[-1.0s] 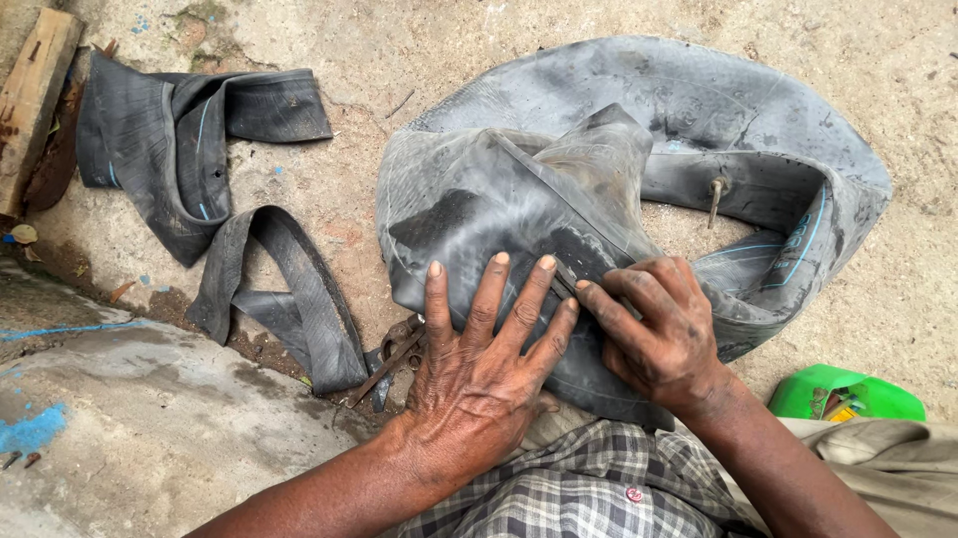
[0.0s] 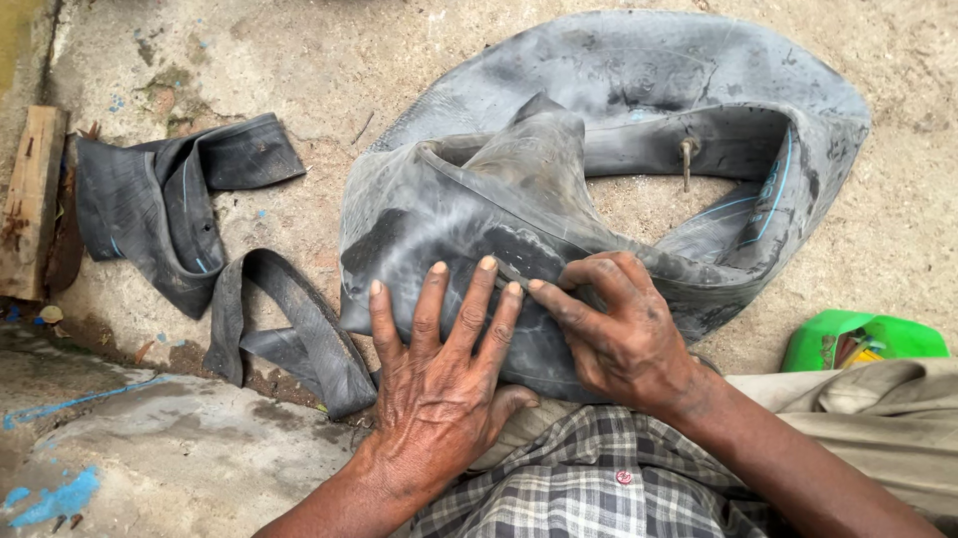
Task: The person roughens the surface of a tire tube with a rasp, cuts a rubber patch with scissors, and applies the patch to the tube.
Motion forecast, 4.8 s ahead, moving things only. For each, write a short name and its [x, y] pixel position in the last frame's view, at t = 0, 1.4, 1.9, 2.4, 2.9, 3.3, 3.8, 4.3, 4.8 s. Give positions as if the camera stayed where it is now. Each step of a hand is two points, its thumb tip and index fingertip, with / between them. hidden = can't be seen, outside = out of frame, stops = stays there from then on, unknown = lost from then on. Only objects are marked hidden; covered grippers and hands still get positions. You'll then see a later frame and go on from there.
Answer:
small black rubber patch: [519, 278] [555, 280] [605, 263] [630, 254] [653, 246] [683, 255] [720, 265] [759, 276] [796, 286]
left hand: [534, 406]/[512, 296] [545, 277]/[541, 252] [595, 261]/[603, 250] [583, 251]/[601, 237] [616, 215]/[630, 205] [727, 234]/[742, 221] [586, 146]/[589, 146] [714, 250]/[708, 243] [804, 269]/[801, 254]
right hand: [569, 319]/[534, 285] [561, 304]/[569, 280] [613, 285]/[619, 271] [618, 294]/[630, 296] [692, 274]/[695, 273] [675, 323]/[653, 327] [715, 285]/[726, 273] [808, 316]/[788, 282] [793, 306]/[781, 290]

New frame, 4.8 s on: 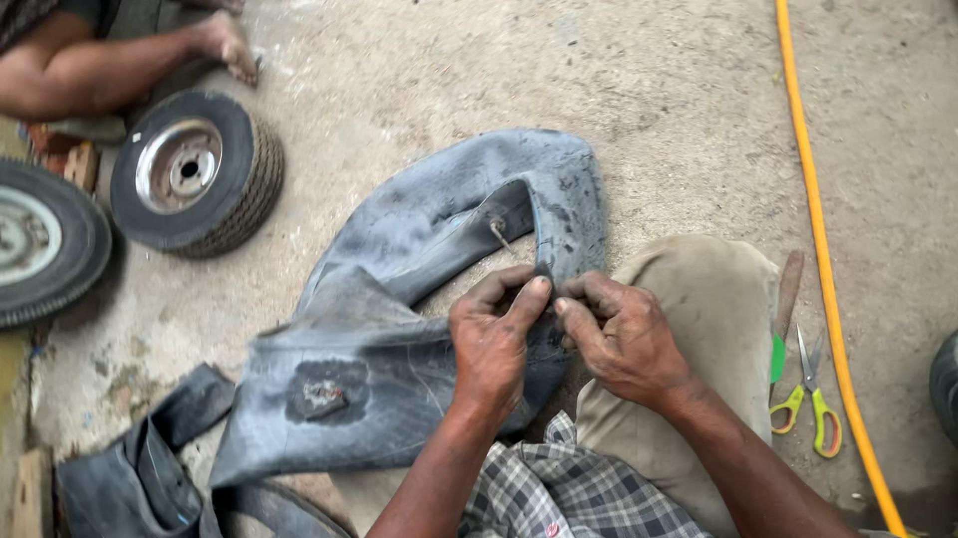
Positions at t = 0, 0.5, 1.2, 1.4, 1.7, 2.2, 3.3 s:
small black rubber patch: [551, 296] [534, 299] [561, 315] [569, 313] [566, 311] [555, 364] [534, 339]
left hand: [538, 285]/[540, 274] [515, 291]/[523, 295] [553, 331]/[556, 324] [569, 334]/[568, 320] [561, 325]/[559, 308] [547, 375]/[541, 376] [522, 340]/[527, 337]
right hand: [557, 309]/[553, 302] [531, 312]/[531, 304] [575, 333]/[568, 308] [578, 320]/[572, 307] [574, 317]/[576, 312] [569, 380]/[575, 368] [539, 356]/[545, 355]

